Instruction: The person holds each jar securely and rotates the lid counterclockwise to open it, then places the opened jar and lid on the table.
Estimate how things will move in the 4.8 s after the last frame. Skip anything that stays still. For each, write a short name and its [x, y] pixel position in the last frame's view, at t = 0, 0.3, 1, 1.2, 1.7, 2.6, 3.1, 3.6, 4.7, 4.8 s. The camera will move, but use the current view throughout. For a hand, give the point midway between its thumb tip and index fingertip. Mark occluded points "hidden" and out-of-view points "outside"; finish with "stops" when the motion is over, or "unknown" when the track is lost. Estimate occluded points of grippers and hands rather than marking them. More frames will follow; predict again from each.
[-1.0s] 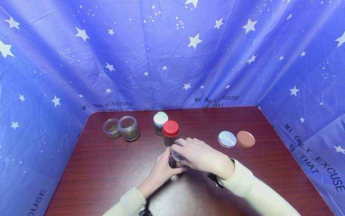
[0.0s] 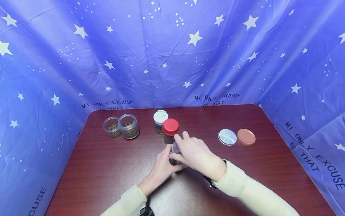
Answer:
clear plastic jar of tea leaves: [175, 160] [174, 160] [175, 159] [175, 160] [175, 159] [177, 158] [178, 155] [175, 153] stops
clear plastic lid: [177, 149] [178, 150] [179, 152] [178, 148] [178, 150] [180, 149] [211, 138] [238, 144] [239, 150] [239, 150]
right hand: [178, 149] [180, 153] [178, 154] [178, 150] [181, 153] [187, 154] [214, 139] [243, 148] [243, 152] [243, 152]

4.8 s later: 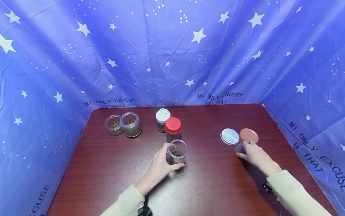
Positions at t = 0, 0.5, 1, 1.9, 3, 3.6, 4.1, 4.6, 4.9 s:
clear plastic jar of tea leaves: [177, 153] [175, 153] [171, 150] [119, 134] stops
left hand: [184, 155] [183, 155] [178, 152] [126, 136] [120, 135] [121, 131] [160, 144] [171, 150] [169, 153]
right hand: [246, 152] [245, 150] [220, 145] [214, 148] [215, 151] [215, 152] [210, 150] [205, 151] [200, 144]

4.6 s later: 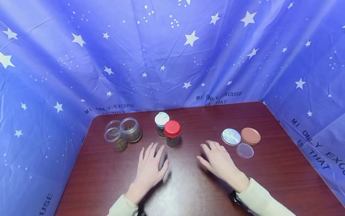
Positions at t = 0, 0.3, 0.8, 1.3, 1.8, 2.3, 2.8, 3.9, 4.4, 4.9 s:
clear plastic jar of dark tea leaves: [172, 140] [172, 140] [172, 140] [171, 142] [174, 143] [180, 143] [185, 153] [180, 155] stops
red lid: [172, 128] [172, 128] [172, 128] [170, 128] [173, 129] [185, 131] [193, 144] [189, 145] [188, 145] [182, 145]
left hand: [170, 153] [169, 156] [168, 158] [169, 157] [168, 158] [167, 158] [165, 157] [187, 154] stops
right hand: [205, 152] [199, 146] [178, 125] [172, 127] [175, 129] [184, 131] [193, 141] [189, 143] [188, 143] [189, 141]

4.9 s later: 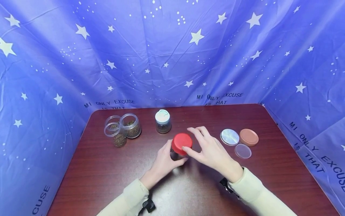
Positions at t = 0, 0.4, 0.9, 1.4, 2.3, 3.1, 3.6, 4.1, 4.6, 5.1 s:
right hand: [190, 139] [184, 140] [177, 144] [179, 144] [180, 148] [181, 150] [179, 147] [183, 152] [177, 149] [181, 151]

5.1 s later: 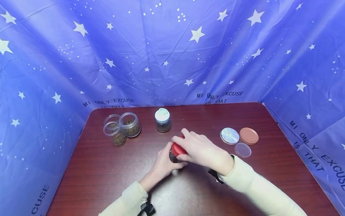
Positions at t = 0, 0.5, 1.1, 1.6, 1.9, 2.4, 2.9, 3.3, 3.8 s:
red lid: [180, 149] [180, 150] [179, 148] [180, 151] [179, 148] [179, 147] [181, 151] [182, 151] [188, 139]
right hand: [181, 151] [180, 151] [181, 149] [186, 153] [177, 148] [183, 148] [185, 153] [189, 154] [193, 144]

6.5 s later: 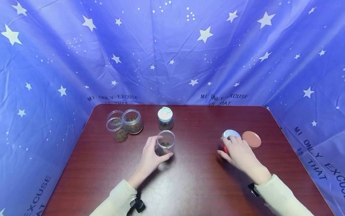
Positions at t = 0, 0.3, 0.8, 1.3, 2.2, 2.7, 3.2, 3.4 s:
clear plastic jar of dark tea leaves: [165, 143] [153, 139] [134, 137] [134, 137] [133, 135] stops
left hand: [172, 146] [158, 141] [138, 140] [138, 141] [136, 141] [134, 143] [154, 141] [164, 143]
right hand: [225, 146] [216, 145] [212, 146] [212, 146] [212, 149] [211, 150] [209, 149] [207, 147]

